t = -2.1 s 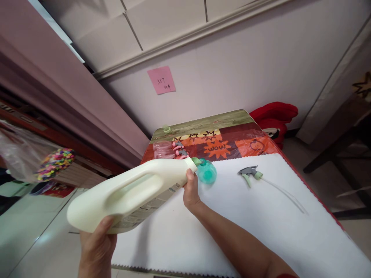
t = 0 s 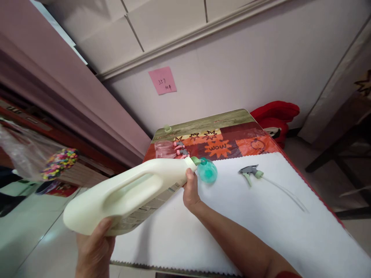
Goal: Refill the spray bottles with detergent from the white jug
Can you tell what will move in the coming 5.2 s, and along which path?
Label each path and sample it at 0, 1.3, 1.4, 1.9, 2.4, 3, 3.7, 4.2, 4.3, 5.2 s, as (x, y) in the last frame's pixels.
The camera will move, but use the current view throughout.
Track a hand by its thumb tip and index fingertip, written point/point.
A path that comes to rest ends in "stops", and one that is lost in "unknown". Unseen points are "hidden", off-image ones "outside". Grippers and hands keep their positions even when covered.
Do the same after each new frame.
left hand: (112, 212)/(102, 196) (114, 211)/(98, 194) (113, 212)/(99, 195) (115, 211)/(100, 195) (113, 212)/(96, 196) (113, 212)/(100, 198) (111, 214)/(99, 198) (112, 213)/(97, 196) (110, 213)/(97, 196) (109, 214)/(93, 195)

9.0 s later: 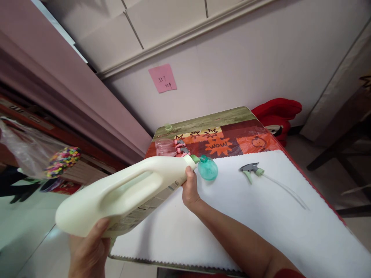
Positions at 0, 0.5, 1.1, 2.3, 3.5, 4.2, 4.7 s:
white detergent jug: (128, 195) (128, 195) (128, 195) (139, 189) (136, 199) (135, 196) (135, 196)
left hand: (109, 212)/(98, 196) (111, 210)/(99, 194) (111, 211)/(99, 196) (120, 207)/(116, 192) (129, 235)/(130, 231) (198, 196)/(190, 182) (217, 176)/(201, 161)
right hand: (188, 167)/(179, 162) (188, 166)/(179, 162) (188, 166)/(179, 161) (187, 163)/(183, 157) (112, 208)/(129, 178) (263, 170)/(263, 162) (251, 168)/(254, 163)

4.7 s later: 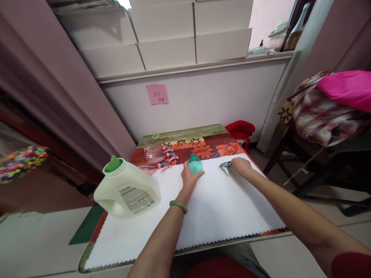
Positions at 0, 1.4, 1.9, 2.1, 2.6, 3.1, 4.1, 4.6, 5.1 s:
green translucent spray bottle: (195, 164) (179, 185) (184, 190) (185, 190) (180, 194) (166, 200) (173, 191) (173, 189) (172, 187)
grey and green spray head with tube: (227, 165) (188, 144) (192, 152) (194, 149) (187, 151) (183, 153) hidden hidden (196, 152)
left hand: (203, 171)/(190, 161) (168, 192)/(174, 183) (163, 186)/(192, 190) (164, 185)/(194, 192) (161, 186)/(188, 189) (196, 220)/(152, 212) (185, 199)/(158, 197) (147, 195)/(176, 179) (179, 199)/(164, 184)
right hand: (227, 165)/(229, 161) (177, 152)/(177, 153) (180, 158)/(182, 162) (182, 158)/(182, 161) (176, 158)/(175, 164) (172, 160)/(172, 167) unknown

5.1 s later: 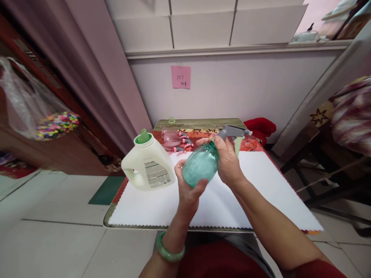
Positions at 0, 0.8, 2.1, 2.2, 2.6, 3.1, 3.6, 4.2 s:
green translucent spray bottle: (201, 165) (218, 157) (246, 133) stops
grey and green spray head with tube: (232, 134) (220, 133) (251, 120) stops
pink translucent spray bottle: hidden (162, 149) (162, 149) (162, 149) (170, 150) (204, 163) (199, 167) (209, 174)
grey and pink spray head with tube: (179, 149) (179, 149) (179, 149) (179, 149) (187, 148) (226, 153) (216, 140) (233, 148)
left hand: (206, 177)/(188, 162) (203, 156)/(208, 164) (211, 175)/(210, 169) (211, 175)/(210, 167) (211, 174)/(210, 169) (187, 160)/(195, 161) (193, 164)/(194, 163) (215, 186)/(208, 167)
right hand: (215, 135)/(208, 140) (216, 166)/(219, 152) (197, 150)/(198, 150) (183, 157)/(181, 151) (182, 149)/(184, 151) (213, 146)/(214, 147) (216, 158)/(217, 147) (226, 145)/(224, 159)

